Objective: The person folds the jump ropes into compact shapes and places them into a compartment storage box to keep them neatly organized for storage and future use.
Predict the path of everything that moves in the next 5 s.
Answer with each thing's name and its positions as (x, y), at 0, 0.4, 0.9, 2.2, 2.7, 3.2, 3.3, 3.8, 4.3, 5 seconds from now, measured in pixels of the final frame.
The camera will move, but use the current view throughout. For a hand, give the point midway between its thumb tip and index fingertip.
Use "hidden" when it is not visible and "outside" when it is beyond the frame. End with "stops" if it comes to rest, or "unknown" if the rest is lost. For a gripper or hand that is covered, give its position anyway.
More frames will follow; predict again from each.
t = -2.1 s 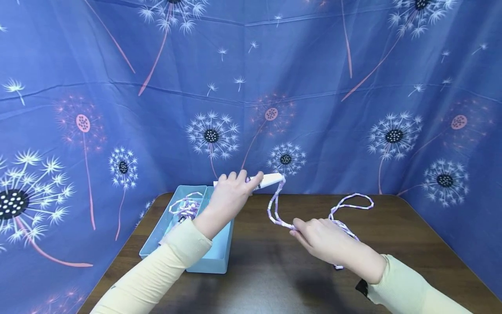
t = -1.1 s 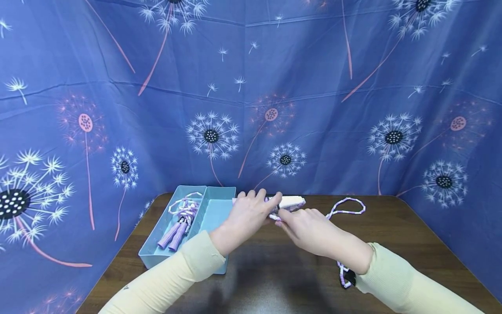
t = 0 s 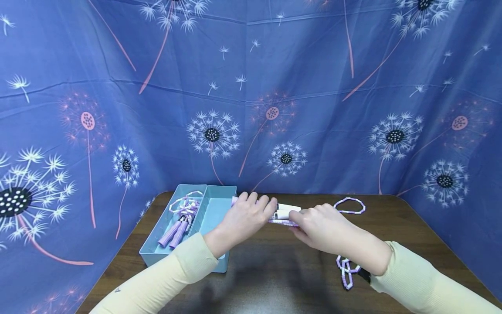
purple and white beaded jump rope: (282, 212) (282, 221) (286, 228) (292, 219) (289, 197) (271, 196) (272, 200) (277, 218) (288, 243) (294, 251)
left hand: (275, 205) (275, 209) (278, 216) (286, 205) (281, 189) (264, 192) (265, 196) (270, 217) (279, 246) (288, 247)
right hand: (301, 228) (308, 222) (300, 216) (294, 218) (287, 235) (285, 254) (286, 256) (296, 254) (303, 229) (305, 215)

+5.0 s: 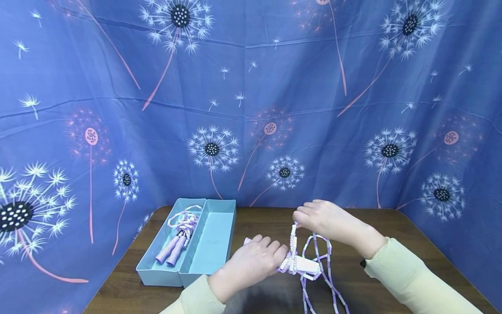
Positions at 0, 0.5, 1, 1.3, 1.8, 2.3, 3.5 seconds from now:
purple and white beaded jump rope: (293, 263) (291, 251) (288, 234) (284, 222) (279, 211) (260, 201) (275, 229)
left hand: (287, 259) (286, 244) (283, 233) (281, 222) (275, 214) (257, 208) (267, 229)

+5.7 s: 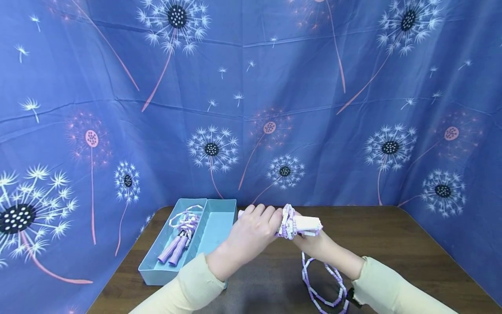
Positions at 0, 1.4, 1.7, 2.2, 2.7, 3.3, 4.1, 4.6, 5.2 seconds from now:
purple and white beaded jump rope: (289, 223) (256, 192) (253, 195) (262, 206) (276, 226) (289, 250) (300, 255) (300, 241) (289, 215)
left hand: (284, 219) (250, 194) (245, 197) (252, 208) (267, 225) (277, 244) (292, 248) (292, 238) (285, 217)
right hand: (290, 226) (291, 254) (295, 252) (303, 232) (305, 223) (305, 223) (307, 218) (305, 225) (296, 222)

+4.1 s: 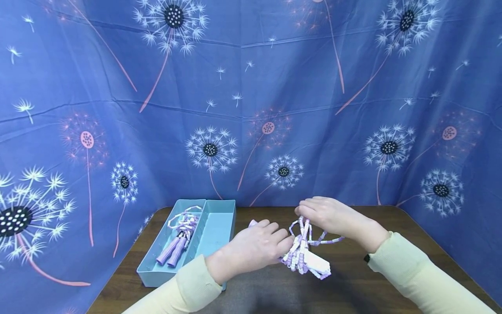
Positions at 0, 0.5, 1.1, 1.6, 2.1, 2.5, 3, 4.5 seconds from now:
purple and white beaded jump rope: (299, 256) (299, 242) (288, 216) (281, 208) (275, 206) (268, 206) (270, 216) (302, 263)
left hand: (291, 249) (291, 239) (284, 218) (275, 210) (265, 208) (258, 209) (259, 218) (293, 248)
right hand: (306, 219) (304, 226) (295, 223) (292, 241) (293, 243) (295, 243) (295, 233) (304, 220)

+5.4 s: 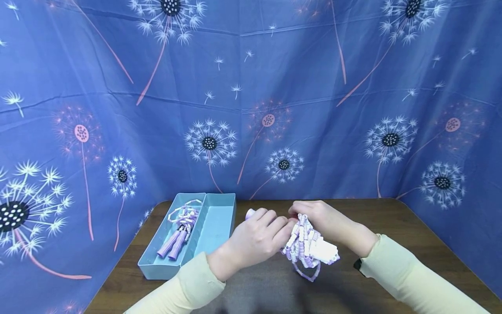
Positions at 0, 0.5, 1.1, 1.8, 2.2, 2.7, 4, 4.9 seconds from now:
purple and white beaded jump rope: (303, 243) (292, 218) (278, 201) (273, 206) (272, 212) (278, 224) (294, 246) (290, 221)
left hand: (294, 226) (284, 211) (273, 203) (265, 208) (261, 213) (265, 222) (286, 238) (284, 225)

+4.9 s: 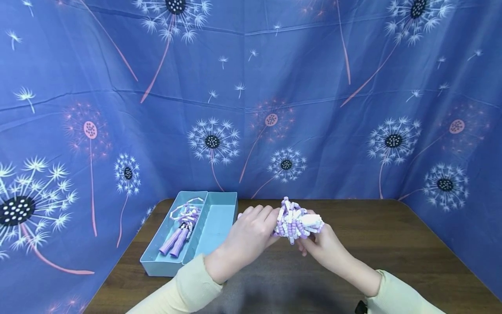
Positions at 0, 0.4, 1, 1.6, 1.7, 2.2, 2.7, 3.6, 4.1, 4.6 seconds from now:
purple and white beaded jump rope: (292, 221) (287, 205) (283, 205) (285, 210) (285, 211) (286, 212) (284, 211) (285, 213) stops
left hand: (286, 224) (280, 214) (275, 216) (278, 220) stops
right hand: (301, 233) (302, 234) (306, 227) (313, 215) (313, 214) (308, 215) (304, 215) (307, 215) (315, 216) (312, 215)

